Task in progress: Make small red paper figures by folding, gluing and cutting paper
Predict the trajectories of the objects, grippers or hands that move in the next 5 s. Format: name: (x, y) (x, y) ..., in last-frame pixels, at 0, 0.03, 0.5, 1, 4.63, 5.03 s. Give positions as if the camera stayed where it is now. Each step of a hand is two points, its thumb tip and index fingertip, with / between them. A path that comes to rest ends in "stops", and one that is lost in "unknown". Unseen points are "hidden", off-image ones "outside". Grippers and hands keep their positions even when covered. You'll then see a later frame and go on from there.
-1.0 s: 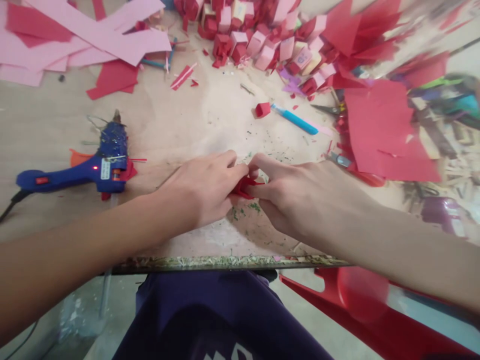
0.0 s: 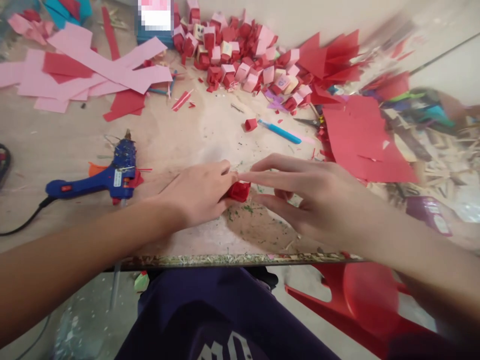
right hand: (266, 190)/(242, 186) (267, 188)/(244, 182) (254, 190)/(250, 197) (256, 193)/(244, 196) (249, 197)/(249, 204) (246, 202)/(247, 205)

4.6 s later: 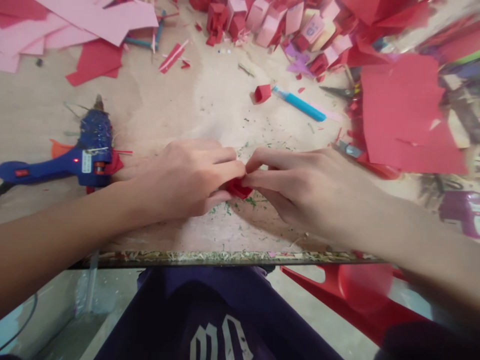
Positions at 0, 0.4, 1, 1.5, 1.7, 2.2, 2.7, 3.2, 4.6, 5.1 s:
folded red paper box with a strip: (239, 188) (239, 186) (238, 185) (239, 186) (241, 187) (247, 182) (242, 119) (235, 125) (255, 143) (258, 125)
left hand: (237, 186)/(232, 182) (236, 188)/(235, 182) (235, 187)/(238, 180) (234, 188)/(236, 179) (236, 191)/(238, 181) (242, 189)/(247, 170) (247, 130)/(245, 98) (228, 143)/(232, 101) (72, 153)/(64, 156) unknown
right hand: (252, 189)/(252, 197) (248, 195)/(250, 197) (254, 192)/(248, 197) (258, 183)/(245, 194) (259, 179)/(246, 192) (275, 171)/(260, 179) (262, 123)/(264, 112) (249, 118)/(250, 107) (242, 121)/(248, 112) (249, 113)/(245, 110)

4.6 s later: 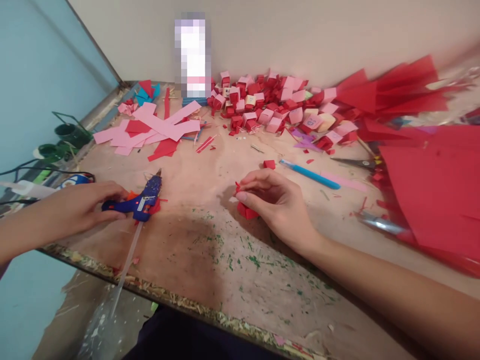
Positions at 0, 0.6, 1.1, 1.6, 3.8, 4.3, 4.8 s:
folded red paper box with a strip: (247, 209) (250, 196) (244, 202) (241, 205) (302, 167) (293, 174) (285, 178)
blue hot glue gun: (143, 201) (114, 160) (164, 184) (168, 191) (128, 180) stops
left hand: (134, 200)/(129, 200) (141, 172)/(138, 186) (170, 201)/(168, 204) (173, 209)/(172, 213) (118, 186)/(122, 181) (267, 173)/(271, 157) (278, 184)/(278, 184)
right hand: (236, 193)/(242, 186) (243, 187)/(240, 185) (239, 195)/(236, 193) (237, 195)/(232, 196) (301, 151)/(306, 146) (295, 161)/(290, 157) (287, 163)/(284, 161)

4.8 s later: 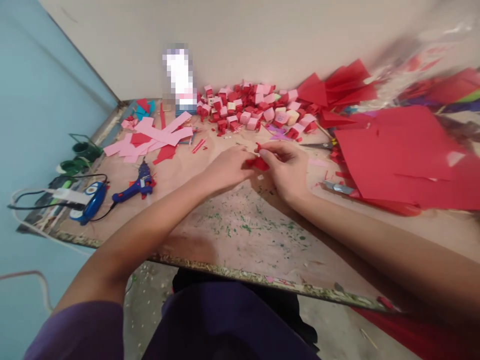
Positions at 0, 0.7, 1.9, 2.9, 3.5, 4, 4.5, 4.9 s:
folded red paper box with a strip: (261, 163) (246, 173) (244, 182) (238, 179) (243, 185) (234, 188) (230, 184) (227, 185)
small red paper cube: (250, 163) (213, 157) (223, 172) stops
left hand: (257, 169)/(259, 169) (217, 154)/(212, 152) (224, 176)/(221, 169) (222, 175)/(213, 167) (227, 175)/(218, 168) (226, 177)/(219, 170) (221, 173)/(215, 167) (222, 174)/(217, 168)
right hand: (260, 151)/(258, 150) (244, 160)/(240, 160) (233, 173)/(224, 177) (233, 174)/(223, 176) (234, 176)/(230, 183) (233, 176)/(231, 180) (233, 173)/(224, 174) (233, 173)/(224, 177)

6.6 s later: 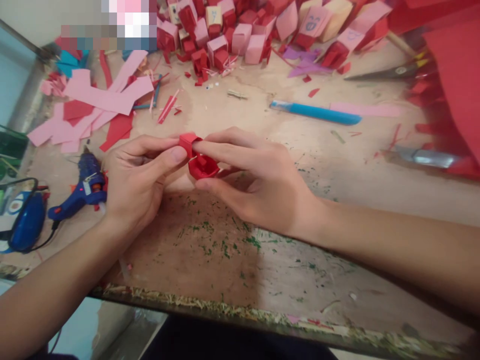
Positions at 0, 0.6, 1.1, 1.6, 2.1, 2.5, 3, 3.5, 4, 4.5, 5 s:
small red paper cube: (189, 144) (187, 143) (186, 142) (204, 162) (206, 164) (205, 166) (204, 168) (207, 165) (206, 164) (197, 167) (201, 158)
left hand: (193, 148)/(178, 140) (191, 147)/(178, 139) (183, 150)/(173, 135) (196, 173)/(205, 169) (198, 172)/(208, 166) (197, 177)/(209, 176) (201, 180)/(207, 182) (206, 180)/(218, 172) (201, 170)/(210, 167) (200, 169)/(205, 167) (203, 166)/(205, 154)
right hand: (206, 175)/(186, 154) (214, 170)/(186, 152) (211, 175)/(203, 132) (207, 177)/(193, 139) (203, 184)/(196, 141) (209, 183)/(192, 141) (206, 168)/(193, 141) (219, 170)/(192, 137) (209, 182)/(182, 136) (201, 176)/(193, 136) (201, 175)/(196, 130)

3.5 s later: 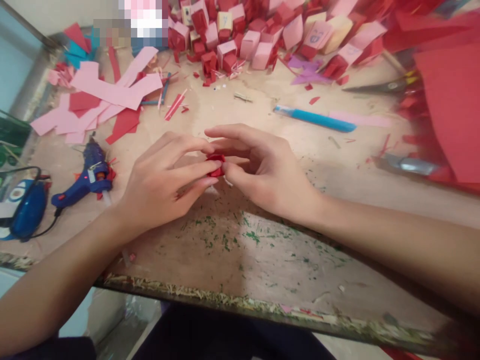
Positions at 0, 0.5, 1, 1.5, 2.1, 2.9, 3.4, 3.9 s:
folded red paper box with a strip: (217, 167) (218, 163) (208, 164) (212, 157) (209, 163) (208, 156) (208, 154) (187, 150)
small red paper cube: (215, 162) (214, 161) (205, 163) (210, 154) (205, 160) (206, 154) (201, 151) (182, 143)
left hand: (212, 176)/(225, 168) (208, 166)/(218, 164) (207, 165)/(212, 164) (210, 162)/(213, 151) (209, 168)/(213, 160) (211, 166)/(213, 145) (212, 164)/(213, 143) (192, 155)/(200, 124)
right hand: (226, 167)/(202, 134) (216, 177)/(194, 133) (209, 171)/(203, 133) (210, 170)/(206, 128) (209, 162)/(202, 164) (214, 149)/(214, 132) (216, 162)/(212, 152) (222, 155)/(211, 142)

